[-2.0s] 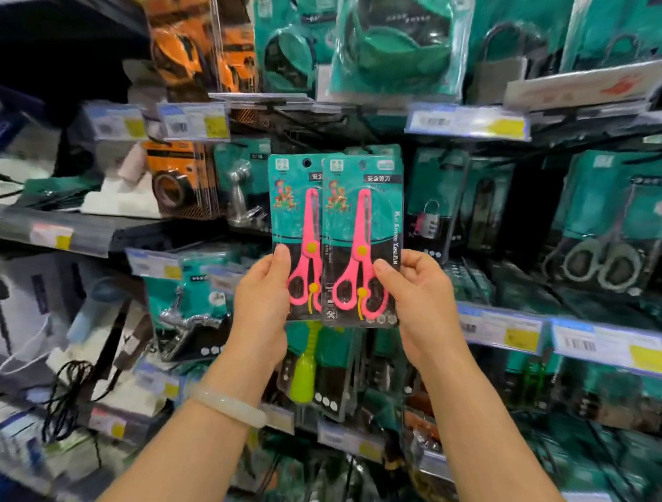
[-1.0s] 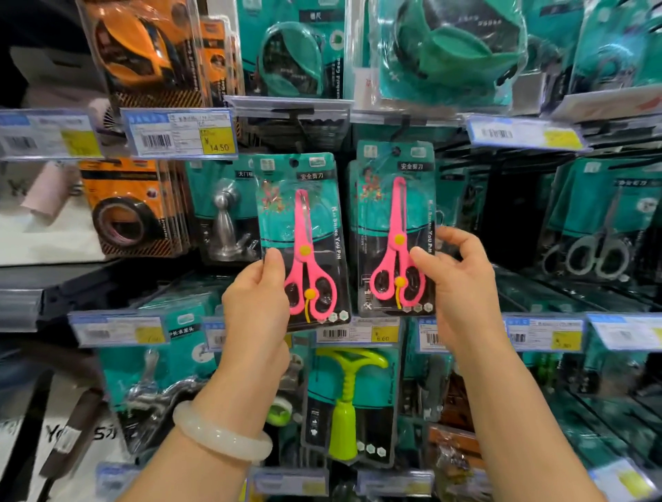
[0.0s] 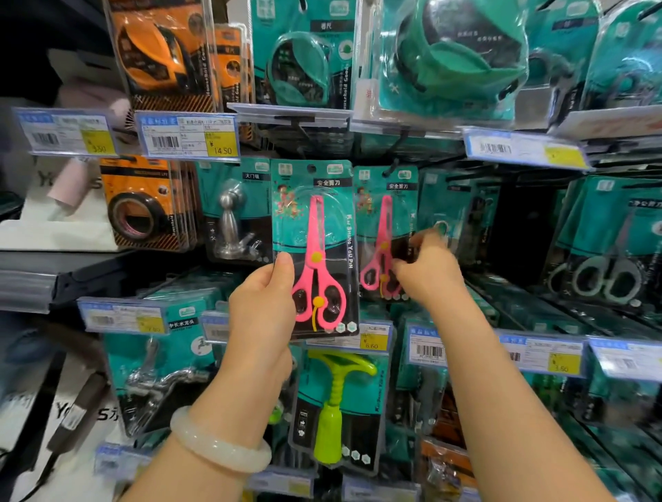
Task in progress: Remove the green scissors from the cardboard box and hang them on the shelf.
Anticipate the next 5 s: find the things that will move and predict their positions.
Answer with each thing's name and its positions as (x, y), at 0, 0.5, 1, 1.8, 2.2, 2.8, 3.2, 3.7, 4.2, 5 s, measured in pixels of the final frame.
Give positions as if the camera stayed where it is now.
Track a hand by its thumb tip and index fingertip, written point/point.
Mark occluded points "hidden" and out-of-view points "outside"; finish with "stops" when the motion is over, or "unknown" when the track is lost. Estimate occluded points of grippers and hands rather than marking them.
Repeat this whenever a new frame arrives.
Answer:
hot pink scissors in teal pack: (316, 248) (384, 252) (400, 242) (387, 234) (384, 221) (396, 248) hidden hidden hidden hidden
left hand: (288, 247)/(308, 264) (350, 260)/(371, 279) (370, 250)/(398, 246) (365, 251)/(353, 227) (391, 278)/(374, 227) outside/(659, 500) outside unknown
right hand: (388, 257)/(406, 247) (384, 258)/(418, 226) (399, 242)/(426, 210) (392, 240)/(411, 213) (400, 273)/(421, 230) outside outside unknown

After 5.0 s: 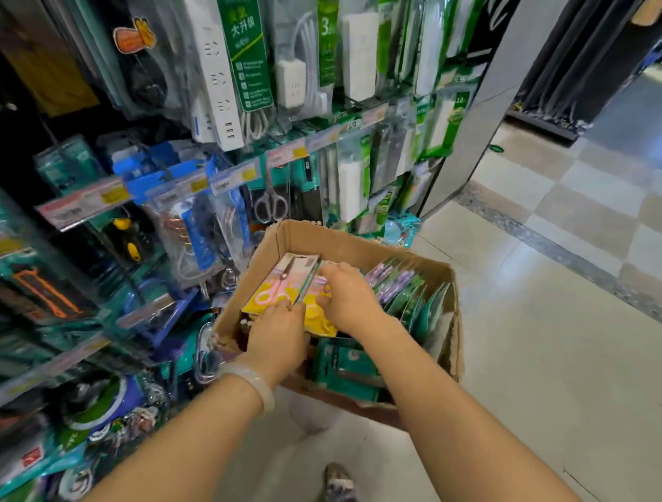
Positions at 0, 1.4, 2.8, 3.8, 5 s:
green scissors in white and yellow pack: hidden hidden (431, 269) (190, 381) hidden
green scissors in white and yellow pack: hidden hidden (398, 288) (127, 488) hidden
left hand: (307, 330)/(302, 302) (399, 346)/(390, 318) (392, 303)/(392, 289) outside unknown
right hand: (321, 293)/(319, 267) (458, 324)/(444, 277) (400, 234)/(397, 230) (222, 369)/(206, 380) unknown

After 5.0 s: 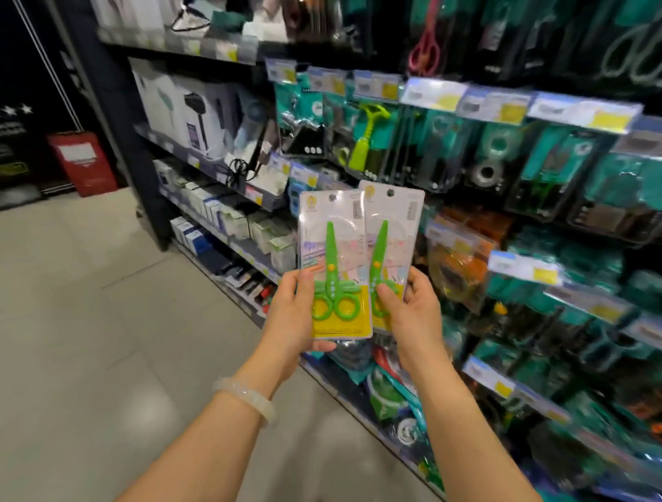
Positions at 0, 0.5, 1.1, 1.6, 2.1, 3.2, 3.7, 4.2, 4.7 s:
green scissors in white and yellow pack: (387, 259) (356, 118) (343, 17) outside (361, 5) (362, 9) (391, 16) outside hidden
green scissors in white and yellow pack: (334, 265) (314, 119) (311, 17) (313, 18) (319, 16) (311, 12) (306, 15) (315, 20) (336, 8)
left hand: (308, 267)/(322, 275) (294, 130)/(308, 139) (298, 35)/(309, 38) (303, 37)/(310, 33) (308, 37)/(317, 34) (298, 33)/(313, 34) (296, 37)/(305, 37) (305, 40)/(313, 39) (329, 38)/(331, 12)
right hand: (376, 286)/(387, 264) (350, 146)/(362, 120) (340, 46)/(353, 6) (354, 25)/outside (358, 32)/outside (359, 19)/outside (389, 30)/(406, 3) (325, 3)/outside (344, 22)/outside

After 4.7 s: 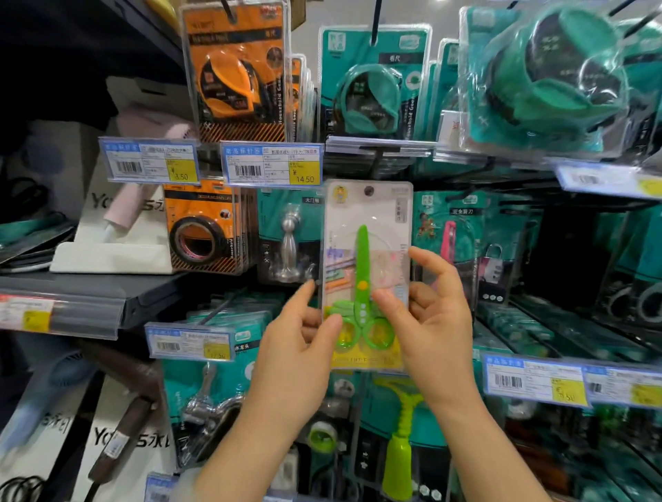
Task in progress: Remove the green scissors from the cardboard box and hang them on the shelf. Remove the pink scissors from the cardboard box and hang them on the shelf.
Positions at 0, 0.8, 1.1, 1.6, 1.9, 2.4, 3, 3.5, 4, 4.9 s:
green scissors in white and yellow pack: (365, 276) (372, 259) (369, 257) (365, 247) (360, 241) stops
left hand: (340, 310)/(336, 272) (349, 288)/(338, 247) (348, 280)/(334, 234) (344, 273)/(336, 254) (353, 295)/(349, 288) outside/(606, 482) unknown
right hand: (373, 290)/(402, 250) (379, 268)/(397, 234) (373, 259)/(390, 230) (369, 266)/(388, 229) (382, 293)/(377, 283) outside unknown

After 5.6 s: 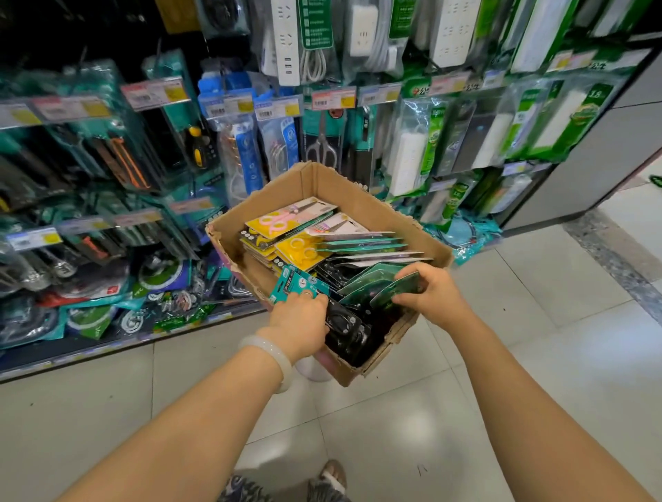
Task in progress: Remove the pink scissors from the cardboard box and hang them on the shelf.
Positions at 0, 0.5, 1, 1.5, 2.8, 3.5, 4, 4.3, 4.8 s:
green scissors in teal pack: (393, 288) (384, 289) (380, 242) (195, 222) outside outside outside hidden hidden
light pink scissors in teal pack: hidden hidden (351, 206) (122, 203) outside outside outside hidden hidden
left hand: (326, 323)/(321, 299) (331, 325)/(326, 298) (340, 249)/(331, 248) (159, 248)/(151, 235) outside outside outside unknown
right hand: (391, 299)/(394, 280) (385, 298)/(380, 284) (390, 225)/(393, 203) (190, 245)/(197, 218) outside outside unknown

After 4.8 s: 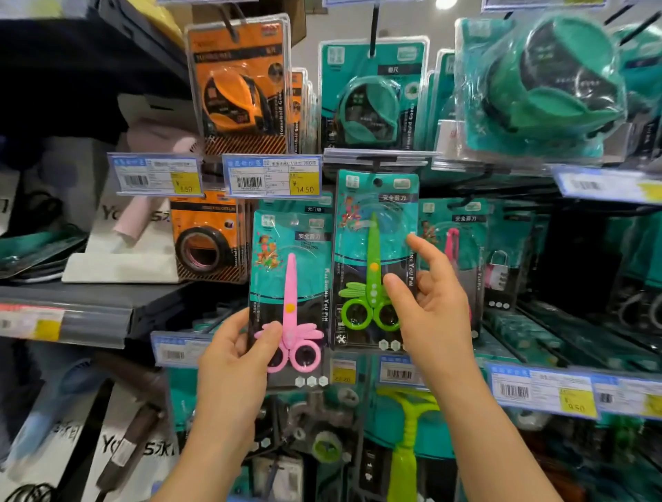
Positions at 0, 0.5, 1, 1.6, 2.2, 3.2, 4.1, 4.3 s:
light pink scissors in teal pack: (291, 300) (280, 305) (300, 306) (351, 281) (364, 272) (369, 273) (371, 268) (371, 267)
left hand: (279, 322)/(280, 303) (269, 327)/(269, 307) (286, 329)/(286, 311) (335, 313)/(313, 268) (350, 300)/(328, 247) (353, 298)/(327, 246) (354, 290)/(329, 244) (351, 292)/(327, 240)
right hand: (386, 272)/(403, 231) (383, 268)/(395, 237) (366, 267)/(370, 258) (365, 308)/(392, 258) (375, 293)/(391, 244) (380, 293)/(401, 243) (381, 283)/(395, 230) (382, 280)/(399, 229)

